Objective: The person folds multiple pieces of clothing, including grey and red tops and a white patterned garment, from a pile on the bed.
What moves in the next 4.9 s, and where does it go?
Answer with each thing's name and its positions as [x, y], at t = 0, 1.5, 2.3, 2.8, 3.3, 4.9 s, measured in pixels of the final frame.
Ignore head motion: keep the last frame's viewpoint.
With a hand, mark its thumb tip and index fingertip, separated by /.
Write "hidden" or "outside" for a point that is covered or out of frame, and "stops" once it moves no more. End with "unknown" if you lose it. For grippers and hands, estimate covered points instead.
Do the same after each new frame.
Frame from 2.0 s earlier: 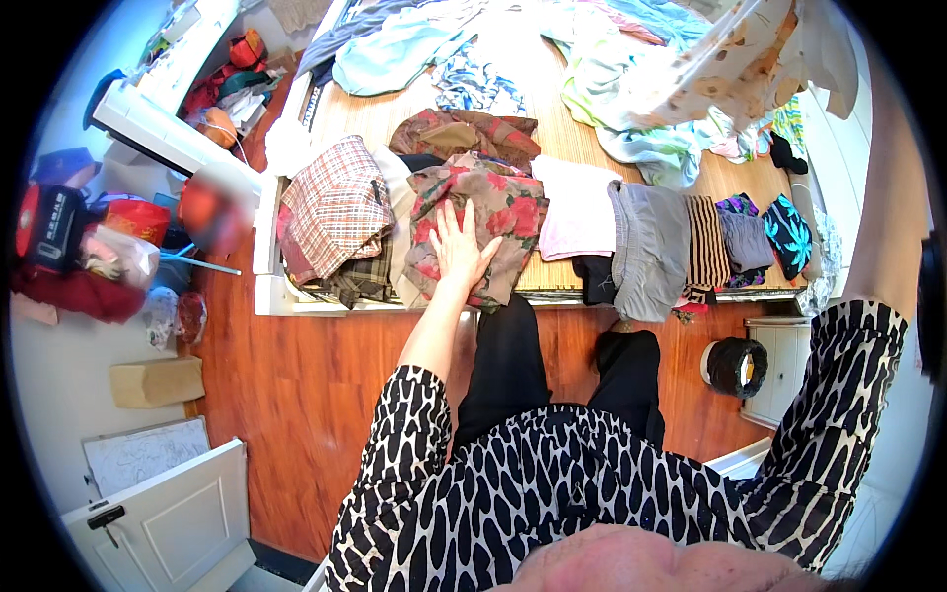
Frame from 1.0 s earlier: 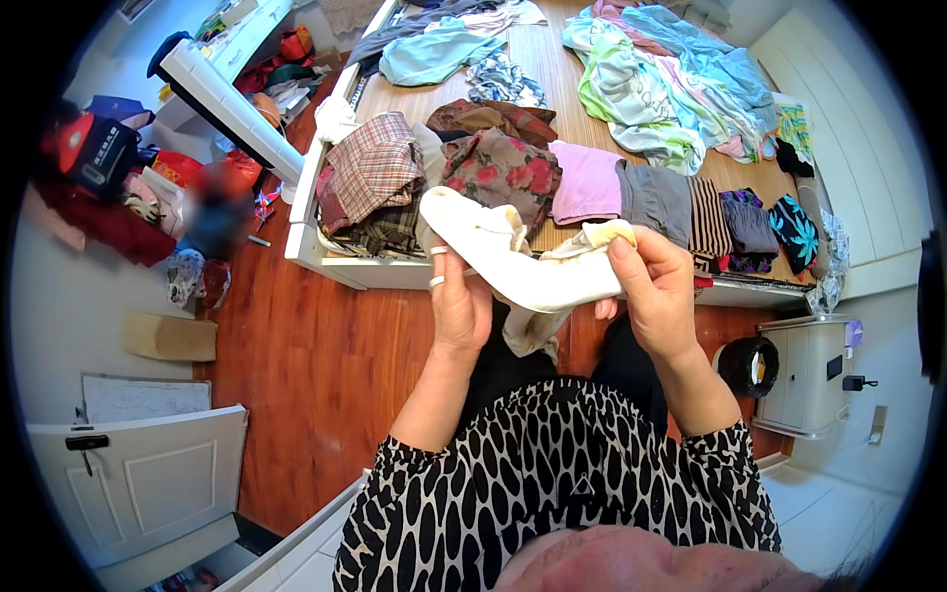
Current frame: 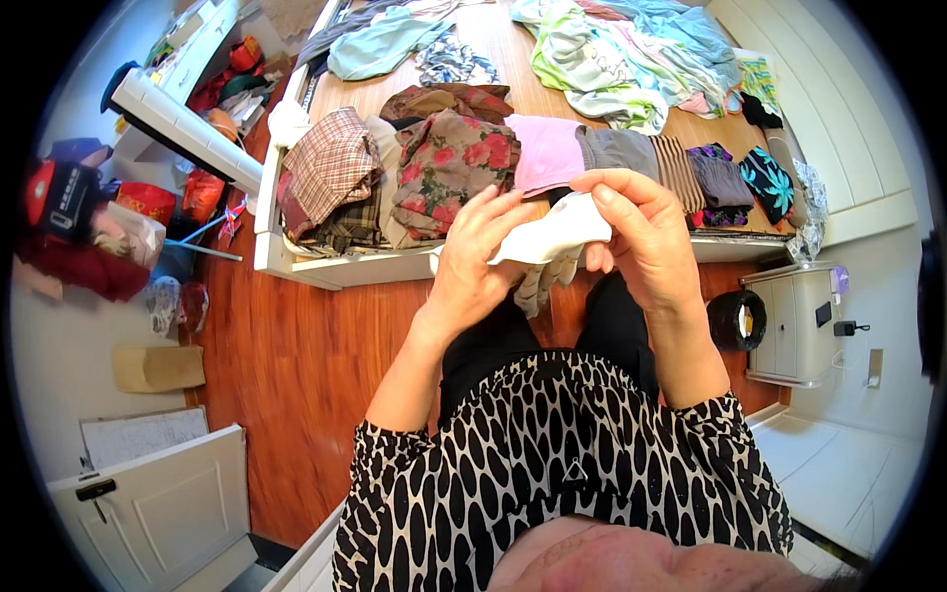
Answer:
cream blouse with yellow floral print: [547, 244] [592, 235] [530, 214] [561, 178] [613, 205] [332, 222]
left hand: [512, 245]/[520, 201] [561, 209]/[568, 189] [511, 138]/[539, 139] [526, 40]/[553, 37] [534, 34]/[564, 32] [221, 99]/outside
right hand: [604, 188]/[577, 185] [681, 165]/[651, 141] [617, 177]/[600, 177] [581, 229]/[567, 192] [671, 211]/[645, 204] [475, 280]/[463, 286]

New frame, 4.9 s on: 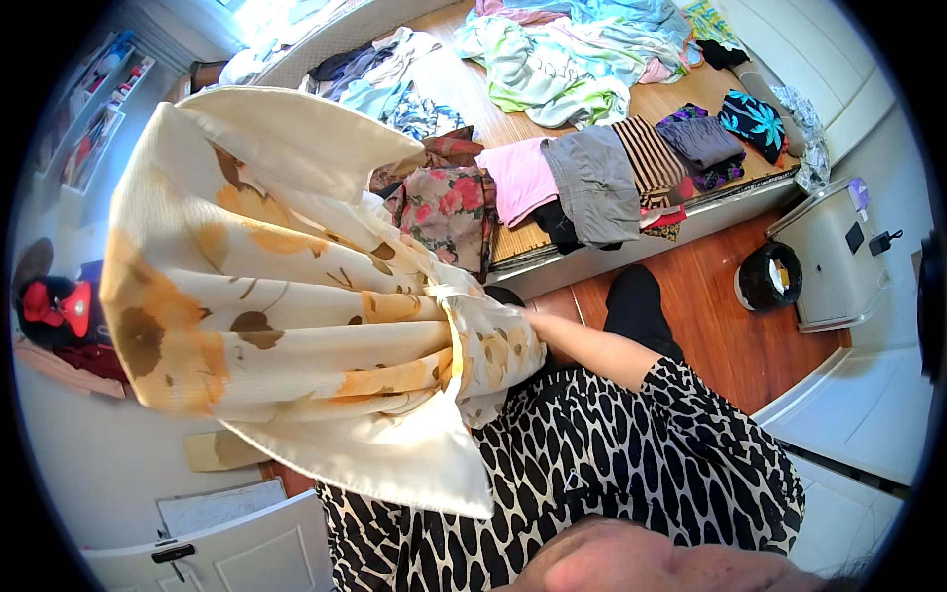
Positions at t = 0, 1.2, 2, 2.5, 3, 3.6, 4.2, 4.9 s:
cream blouse with yellow floral print: [318, 303] [485, 277] [506, 289] [504, 298] [494, 312] [507, 317] [512, 292] [522, 270]
left hand: [190, 272]/[202, 217] [353, 257]/[401, 208] [480, 325]/[476, 310] [471, 300]/[487, 289] [451, 275]/[471, 268] [498, 319]/[490, 285] [462, 284]/[477, 280] [496, 277]/[494, 246]
right hand: [481, 315]/[473, 324] [558, 325]/[550, 330] [521, 256]/[528, 258] [492, 362]/[501, 350] [496, 328]/[489, 308] [524, 287]/[506, 268] [547, 248]/[531, 244] [532, 241]/[515, 229]

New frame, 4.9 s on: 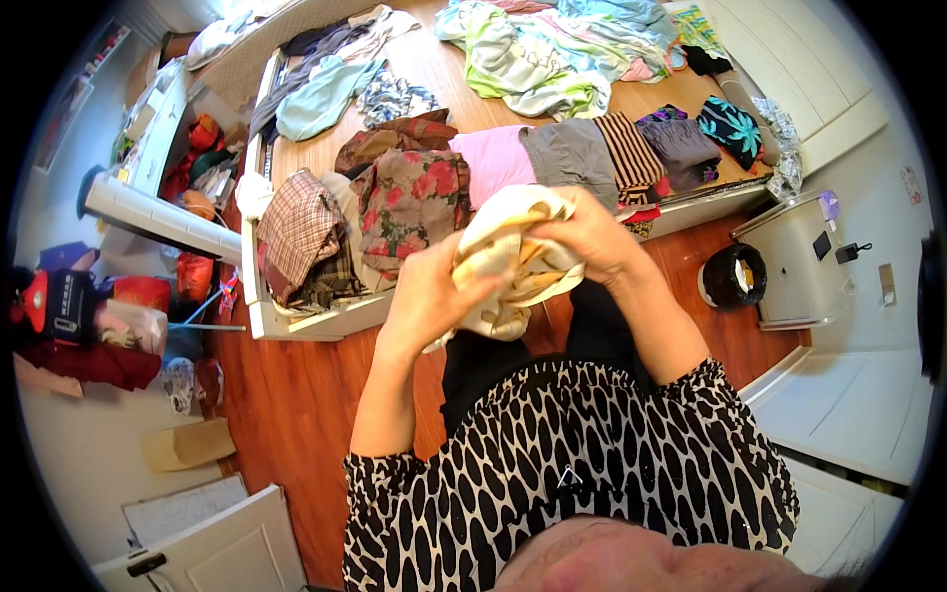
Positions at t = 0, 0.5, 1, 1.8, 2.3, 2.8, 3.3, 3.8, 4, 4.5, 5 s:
cream blouse with yellow floral print: [511, 263] [501, 237] [508, 278] [463, 273] [510, 293] [468, 271] [508, 285] [500, 284] [501, 283] [465, 296] [524, 257]
left hand: [481, 269]/[479, 236] [437, 212]/[451, 199] [500, 308]/[495, 252] [435, 255]/[443, 233] [500, 322]/[473, 291] [434, 244]/[451, 227] [457, 263]/[458, 238] [483, 304]/[484, 264] [481, 293]/[484, 263] [436, 259]/[461, 243] [476, 309]/[476, 279]
right hand: [524, 233]/[505, 218] [541, 199]/[524, 180] [536, 267]/[505, 242] [502, 283]/[493, 217] [522, 258]/[498, 259] [500, 272]/[487, 214] [513, 243]/[496, 227] [526, 242]/[500, 235] [517, 230]/[496, 226] [498, 275]/[484, 251] [588, 161]/[566, 173]

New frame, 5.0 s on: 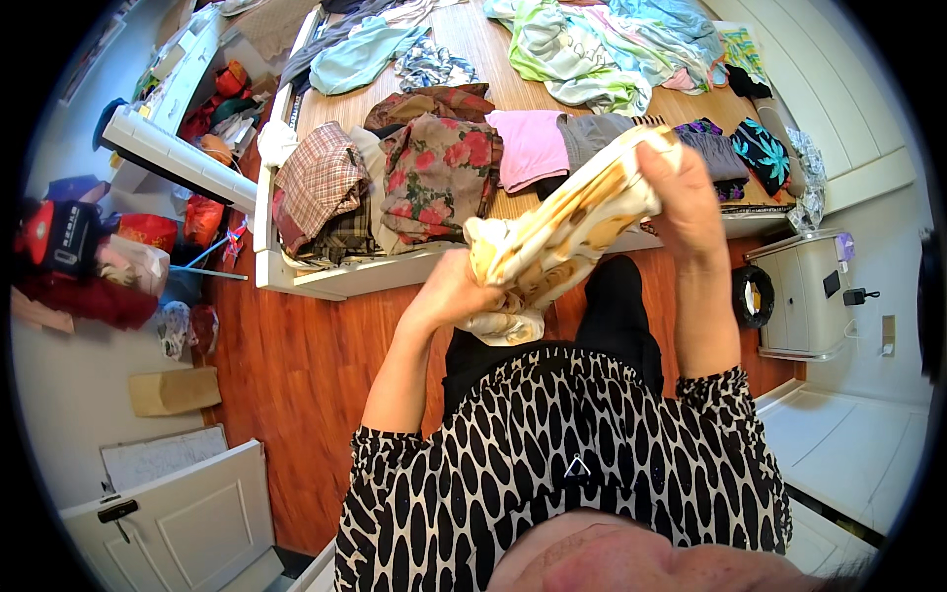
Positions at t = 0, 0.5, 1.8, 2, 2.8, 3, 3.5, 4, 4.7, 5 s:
cream blouse with yellow floral print: [562, 234] [603, 230] [494, 259] [492, 263] [533, 261] [533, 261] [511, 259] [494, 251] [522, 262] [518, 249]
left hand: [502, 280]/[505, 251] [434, 223]/[432, 201] [473, 215]/[503, 212] [466, 219]/[489, 207] [523, 303]/[530, 249] [519, 284]/[530, 257] [483, 237]/[497, 215] [477, 228]/[492, 209] [515, 268]/[517, 230] [494, 244]/[495, 214]
right hand: [645, 151]/[623, 159] [819, 176]/[794, 147] [519, 274]/[504, 260] [527, 247]/[520, 256] [574, 179]/[553, 183] [577, 174]/[558, 177] [555, 193]/[547, 200] [518, 250]/[513, 231] [545, 199]/[542, 215] [550, 192]/[548, 208]

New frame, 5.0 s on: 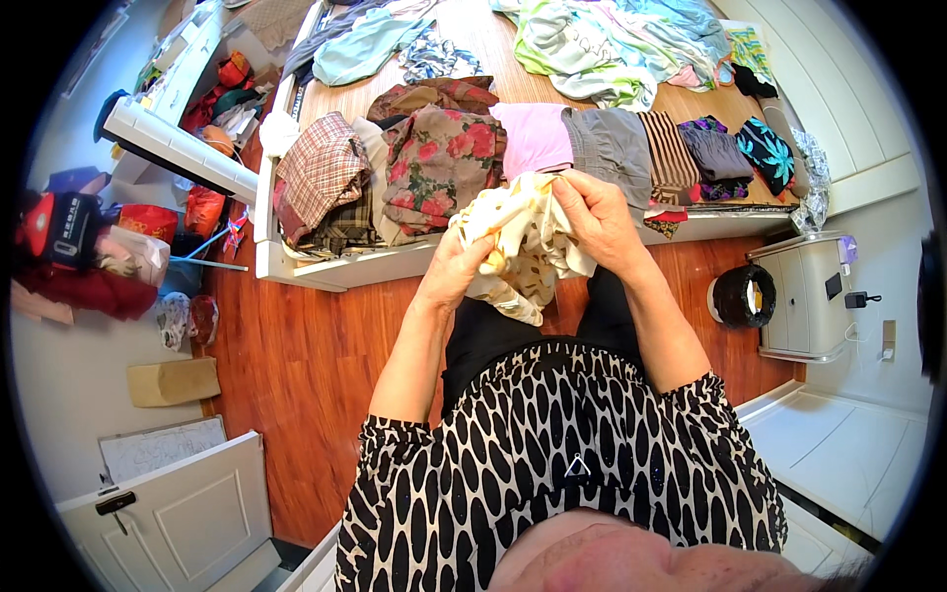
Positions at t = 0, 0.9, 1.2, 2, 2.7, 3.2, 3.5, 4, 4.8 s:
cream blouse with yellow floral print: [521, 241] [514, 255] [520, 253] [586, 197] [665, 297] [701, 305] [649, 260] [519, 265] [527, 270]
left hand: [497, 235]/[498, 205] [497, 233]/[510, 211] [511, 236]/[522, 215] [455, 254]/[458, 237] [562, 289]/[569, 245] [583, 319]/[590, 308] [502, 225]/[521, 224] [502, 212]/[522, 210] [510, 217]/[527, 225]
right hand: [555, 184]/[552, 200] [559, 229]/[551, 246] [536, 248]/[519, 253] [659, 85]/[636, 22] [813, 326]/[788, 352] [819, 340]/[811, 369] [826, 260]/[816, 230] [643, 254]/[632, 243] [576, 219]/[558, 222]

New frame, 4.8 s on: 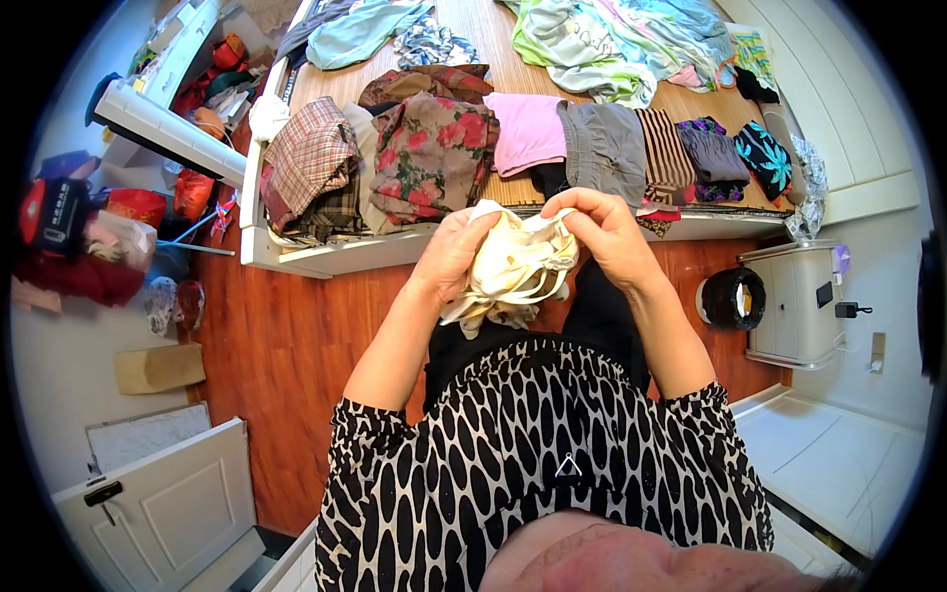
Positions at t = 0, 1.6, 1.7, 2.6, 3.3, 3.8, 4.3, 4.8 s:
cream blouse with yellow floral print: [513, 266] [542, 272] [547, 271] [614, 219] [601, 198] [578, 223] [554, 243] [538, 270]
left hand: [498, 211]/[516, 219] [608, 186]/[603, 194] [605, 195]/[599, 193] [508, 199]/[518, 183] [500, 138]/[528, 138] [519, 146]/[553, 144] [559, 175]/[587, 204] [527, 195]/[544, 204]
right hand: [566, 216]/[547, 218] [571, 225]/[559, 192] [575, 219]/[560, 194] [760, 163]/[734, 142] [786, 169]/[768, 152] [684, 214]/[679, 198] [588, 260]/[587, 184] [582, 238]/[567, 236]

